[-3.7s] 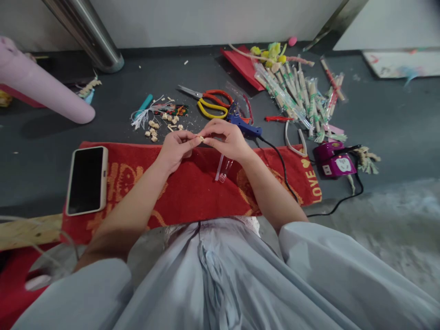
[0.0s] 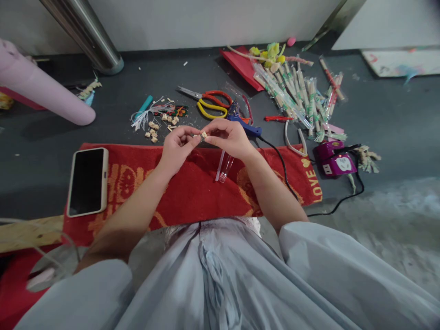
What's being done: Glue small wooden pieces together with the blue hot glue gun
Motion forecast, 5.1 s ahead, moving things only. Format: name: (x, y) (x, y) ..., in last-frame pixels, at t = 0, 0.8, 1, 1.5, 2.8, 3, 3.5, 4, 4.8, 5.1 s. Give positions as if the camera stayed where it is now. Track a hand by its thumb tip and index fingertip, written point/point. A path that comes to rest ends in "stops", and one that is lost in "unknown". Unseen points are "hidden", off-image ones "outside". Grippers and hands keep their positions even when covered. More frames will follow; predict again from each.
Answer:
left hand: (205, 138)/(199, 136) (202, 138)/(202, 135) (201, 138)/(202, 137) (200, 139)/(201, 138) (200, 132)/(188, 139) (195, 128)/(190, 135) (196, 129)/(193, 135) (199, 138)/(198, 139) (193, 140)/(191, 138) (198, 134)/(198, 138)

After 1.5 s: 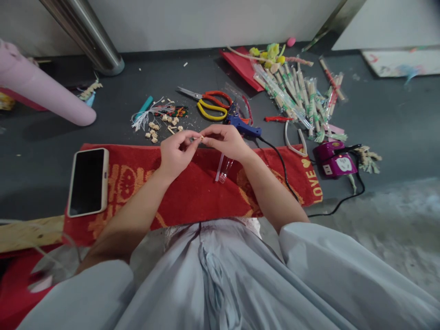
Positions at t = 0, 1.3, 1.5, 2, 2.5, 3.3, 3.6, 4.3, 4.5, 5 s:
small pale wooden craft piece: (202, 138) (201, 137) (200, 137) (201, 136) (201, 139) (201, 135) (200, 136) (194, 130) (197, 133) (198, 136)
left hand: (200, 139)/(200, 139) (200, 133)/(188, 140) (194, 129)/(190, 136) (196, 130)/(193, 136) (199, 139)/(198, 140) (193, 141)/(191, 138) (197, 134)/(197, 138) (195, 129)/(195, 135) (197, 133)/(194, 139) (201, 136)/(194, 139)
right hand: (198, 140)/(197, 140) (199, 140)/(197, 138) (199, 140)/(197, 138) (199, 139)/(197, 137) (199, 140)/(196, 139) (200, 137)/(195, 134) (199, 138)/(195, 135) (210, 131)/(205, 132) (203, 137)/(199, 134) (202, 141)/(200, 145)

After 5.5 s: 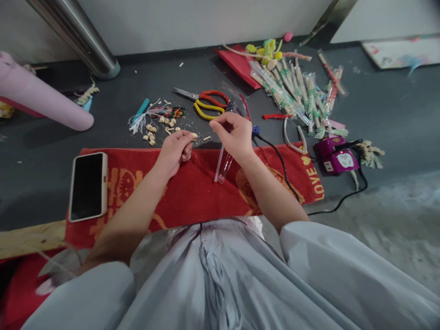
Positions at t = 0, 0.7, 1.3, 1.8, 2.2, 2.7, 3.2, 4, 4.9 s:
right hand: (209, 120)/(211, 127) (200, 135)/(202, 138) (204, 134)/(203, 136) (197, 142)/(193, 137) stops

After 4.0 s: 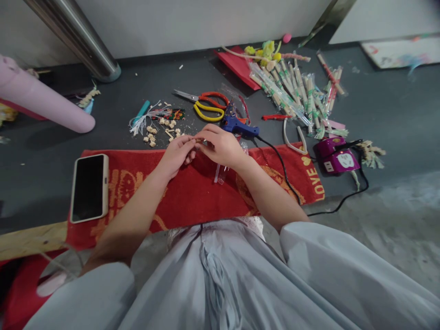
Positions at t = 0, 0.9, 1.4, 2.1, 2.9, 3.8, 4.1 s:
left hand: (196, 142)/(197, 145) (196, 140)/(197, 145) (202, 140)/(196, 144) (200, 138)/(194, 143) (200, 138)/(194, 142) (188, 135)/(189, 141) (190, 136)/(190, 141)
right hand: (199, 143)/(193, 141) (200, 142)/(194, 140) (198, 141)/(193, 140) (211, 127)/(206, 129) (209, 133)/(205, 135) (234, 132)/(241, 121) (234, 132)/(239, 122)

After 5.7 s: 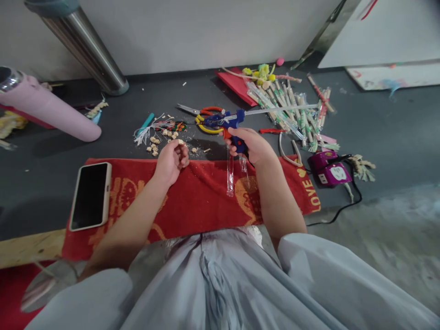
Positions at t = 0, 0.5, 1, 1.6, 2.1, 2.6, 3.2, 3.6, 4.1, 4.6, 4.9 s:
blue hot glue gun: (228, 123) (223, 124) (219, 126) (216, 129) (217, 129) (217, 129) (218, 129) (218, 129) (233, 118) (238, 131) (235, 131)
right hand: (223, 128)/(223, 136) (218, 128)/(219, 143) (213, 133)/(216, 149) (209, 136)/(217, 152) (209, 136)/(220, 152) (209, 137)/(221, 151) (210, 137)/(218, 151) (210, 137)/(218, 151) (225, 128)/(229, 133) (245, 140)/(247, 129) (245, 136)/(247, 125)

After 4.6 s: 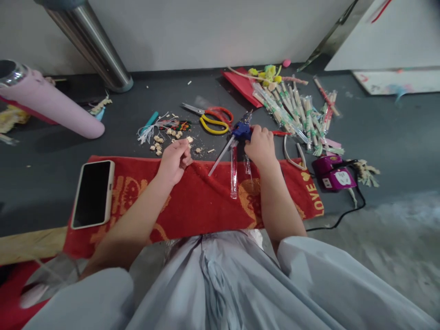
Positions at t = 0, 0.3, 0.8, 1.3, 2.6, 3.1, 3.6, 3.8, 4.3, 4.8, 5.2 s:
small pale wooden craft piece: (189, 139) (189, 139) (190, 141) (187, 141) (194, 143) (199, 147) stops
left hand: (191, 138)/(185, 147) (190, 140)/(185, 145) (189, 140)/(187, 145) (189, 141)/(185, 147) (197, 142)/(193, 148) (202, 145)/(196, 151) stops
right hand: (249, 142)/(251, 130) (249, 138)/(252, 127) (189, 117)/(187, 119) (173, 116)/(171, 117) (205, 150)/(200, 150) (208, 149)/(203, 147) (207, 150)/(203, 148) stops

